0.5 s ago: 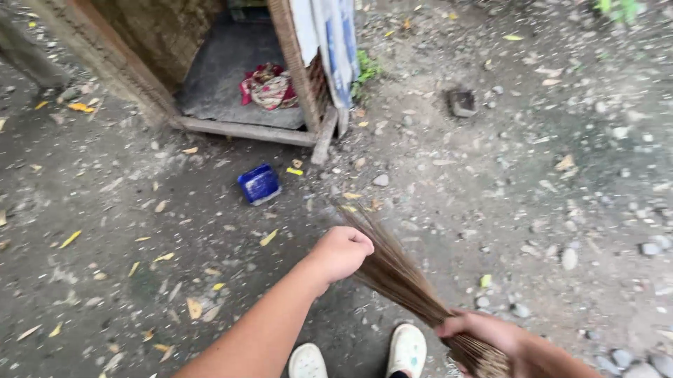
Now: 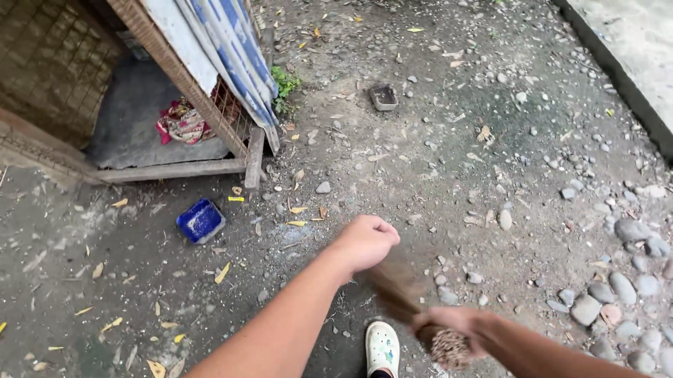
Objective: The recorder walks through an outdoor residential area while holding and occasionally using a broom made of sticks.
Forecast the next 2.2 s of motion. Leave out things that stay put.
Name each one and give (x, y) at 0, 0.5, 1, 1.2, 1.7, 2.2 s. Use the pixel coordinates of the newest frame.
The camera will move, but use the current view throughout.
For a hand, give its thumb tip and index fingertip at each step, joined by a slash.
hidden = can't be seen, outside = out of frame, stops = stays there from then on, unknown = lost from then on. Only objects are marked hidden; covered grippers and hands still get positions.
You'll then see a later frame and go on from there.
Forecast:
brown stick broom: (408, 305) (432, 204) (171, 331) (216, 270) (239, 229) (253, 192)
left hand: (395, 240)/(397, 241) (297, 236)/(302, 236) (162, 277)/(170, 276) (132, 257)/(144, 257) (106, 271)/(116, 271) (110, 208)/(122, 208)
right hand: (412, 330)/(422, 331) (432, 228)/(440, 237) (194, 338)/(211, 338) (242, 280)/(258, 270) (239, 263)/(250, 265) (271, 202)/(279, 202)

